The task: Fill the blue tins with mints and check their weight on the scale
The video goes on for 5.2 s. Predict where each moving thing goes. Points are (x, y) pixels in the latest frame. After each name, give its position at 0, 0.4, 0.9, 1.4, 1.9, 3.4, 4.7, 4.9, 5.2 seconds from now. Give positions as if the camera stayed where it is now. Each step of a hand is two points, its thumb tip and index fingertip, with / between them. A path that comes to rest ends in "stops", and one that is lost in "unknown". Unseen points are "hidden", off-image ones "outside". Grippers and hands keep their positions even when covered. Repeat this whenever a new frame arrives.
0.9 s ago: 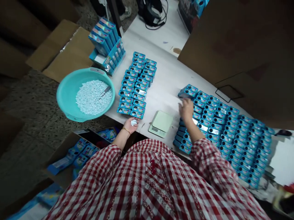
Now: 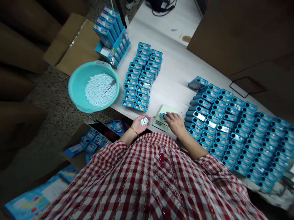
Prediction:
handful of white mints: (144, 121) (143, 129) (140, 132) (149, 124) (143, 120) (151, 123) (136, 123) stops
left hand: (145, 116)/(147, 116) (146, 124)/(150, 123) (143, 126)/(145, 127) (149, 118)/(153, 118) (145, 115)/(147, 114) (154, 117)/(159, 116) (137, 118)/(139, 116) stops
right hand: (166, 120)/(164, 116) (147, 132)/(145, 130) (145, 132)/(142, 132) (154, 125)/(152, 124) (171, 117)/(168, 114) (159, 122)/(156, 120) (170, 125)/(170, 123) (169, 125)/(168, 123) (170, 125)/(169, 125)

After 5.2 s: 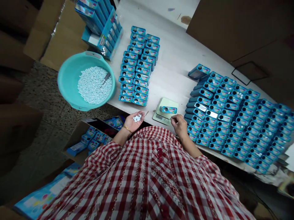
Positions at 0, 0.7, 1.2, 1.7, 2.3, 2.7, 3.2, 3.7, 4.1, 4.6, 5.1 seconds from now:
blue mint tin: (169, 110) (172, 66) (165, 51) stops
blue mint tin: (199, 72) (199, 72) (194, 71) (170, 101) (170, 108) (170, 108) (170, 108) (168, 105) (166, 107) (171, 110) (176, 108)
handful of white mints: (137, 118) (133, 116) (132, 116) (143, 115) (141, 126) (142, 128) (146, 118) (155, 109) (157, 108) (158, 108) (153, 111)
left hand: (138, 113)/(141, 111) (133, 112)/(135, 109) (134, 111)/(135, 108) (143, 110)/(146, 108) (142, 119)/(147, 117) (144, 121)/(148, 119) (146, 112)/(150, 112) (155, 102)/(159, 102) (161, 103)/(163, 103) (160, 103)/(162, 102) (155, 105)/(157, 105)
right hand: (171, 118)/(170, 118) (174, 70)/(175, 63) (192, 69)/(196, 56) (173, 103)/(171, 97) (145, 126)/(144, 126) (146, 128)/(144, 126) (173, 113)/(177, 104) (167, 114)/(160, 108) (165, 118)/(155, 113) (173, 116)/(165, 108) (177, 112)/(180, 107)

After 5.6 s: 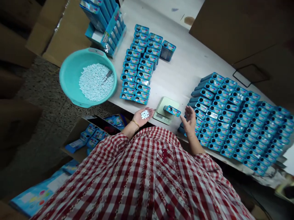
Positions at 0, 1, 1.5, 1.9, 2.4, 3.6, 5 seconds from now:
blue mint tin: (172, 111) (172, 111) (172, 111) (172, 111) (172, 111) (168, 51) (167, 55)
blue mint tin: (188, 134) (188, 134) (188, 134) hidden hidden hidden (169, 108)
handful of white mints: (145, 114) (152, 113) (156, 118) (155, 117) (144, 114) (137, 112) (144, 117)
left hand: (145, 109)/(148, 107) (153, 108)/(158, 105) (158, 112)/(163, 110) (157, 112)/(161, 111) (145, 109)/(147, 106) (137, 108)/(139, 103) (145, 111)/(149, 108)
right hand: (180, 116)/(188, 107) (161, 119)/(159, 114) (160, 119)/(158, 118) (171, 113)/(169, 112) (187, 110)/(185, 109) (173, 62)/(171, 54) (170, 113)/(167, 110)

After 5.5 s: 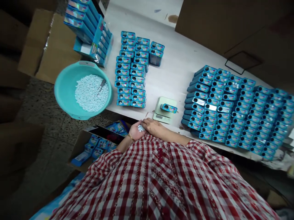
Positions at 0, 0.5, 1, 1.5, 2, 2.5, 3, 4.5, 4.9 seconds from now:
blue mint tin: (169, 109) (169, 109) (169, 109) (169, 109) (168, 108) (167, 106) (167, 106) (154, 63) (154, 63)
handful of white mints: (141, 128) (142, 128) (146, 120) (141, 118) (144, 118) (150, 120) (150, 117) (133, 115) (142, 112)
left hand: (142, 120)/(145, 118) (144, 121)/(145, 120) (147, 114)/(152, 111) (141, 113)/(145, 110) (144, 113)/(149, 110) (151, 112)/(156, 109) (151, 111)/(157, 109) (132, 110)/(136, 104) (143, 107)/(148, 104)
right hand: (144, 127)/(142, 126) (145, 126)/(143, 125) (168, 110)/(165, 108) (184, 106)/(181, 106) (171, 111)/(172, 103) (154, 119)/(150, 117) (166, 111)/(162, 109) (161, 69)/(159, 61) (195, 126)/(194, 122)

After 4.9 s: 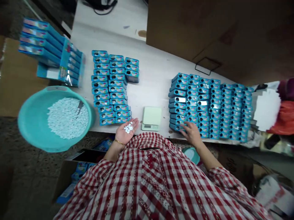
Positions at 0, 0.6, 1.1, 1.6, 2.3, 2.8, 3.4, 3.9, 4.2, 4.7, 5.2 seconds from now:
blue mint tin: (177, 128) (155, 122) (154, 119) (155, 118) (153, 117) (144, 121) (147, 122) (155, 116) (153, 118) stops
handful of white mints: (129, 128) (131, 133) (127, 134) (127, 133) hidden hidden hidden hidden hidden hidden hidden
handful of white mints: hidden hidden hidden hidden hidden hidden hidden (136, 123) (132, 130) (131, 139) (128, 142)
left hand: (128, 122)/(132, 118) (131, 127)/(135, 123) (126, 128)/(131, 123) (126, 127)/(130, 123) (89, 122)/(96, 116) (141, 111)/(146, 112) (146, 113)/(148, 112) (135, 118)/(138, 117) (130, 125)/(133, 123) (133, 132)/(138, 129) (131, 134)/(137, 131)
right hand: (181, 129)/(180, 125) (159, 126)/(155, 125) (170, 119)/(169, 113) (160, 121)/(162, 112) (156, 119)/(157, 114) (148, 129)/(137, 128) (152, 127)/(141, 126) (157, 119)/(160, 113) (158, 121)/(159, 113) (135, 140)/(132, 139) (132, 144)/(131, 145)

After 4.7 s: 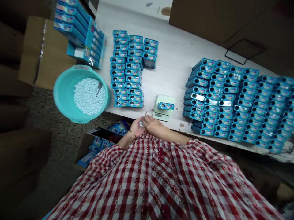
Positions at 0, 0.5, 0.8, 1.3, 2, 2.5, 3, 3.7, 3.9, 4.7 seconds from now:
blue mint tin: (166, 106) (166, 106) (166, 106) (164, 104) (148, 66) stops
blue mint tin: (193, 116) (193, 116) (193, 116) (193, 116) (193, 116) (184, 116) (161, 106) stops
handful of white mints: (141, 123) (138, 126) (139, 125) (116, 113) (125, 116) (134, 116) (129, 121) (131, 120) (134, 120) (150, 115)
left hand: (144, 117)/(149, 115) (142, 119)/(148, 117) (143, 119)/(146, 118) (116, 109)/(116, 109) (125, 111)/(126, 111) (134, 111)/(136, 112) (130, 115)/(130, 116) (130, 115)/(131, 115) (133, 114)/(135, 113) (150, 109)/(154, 107)
right hand: (145, 125)/(143, 123) (142, 128)/(141, 129) (144, 129)/(142, 129) (167, 107)/(166, 100) (195, 93)/(193, 88) (187, 119)/(184, 118) (172, 108)/(172, 101) (173, 111)/(176, 102) (171, 111)/(173, 102) (158, 110)/(155, 109)

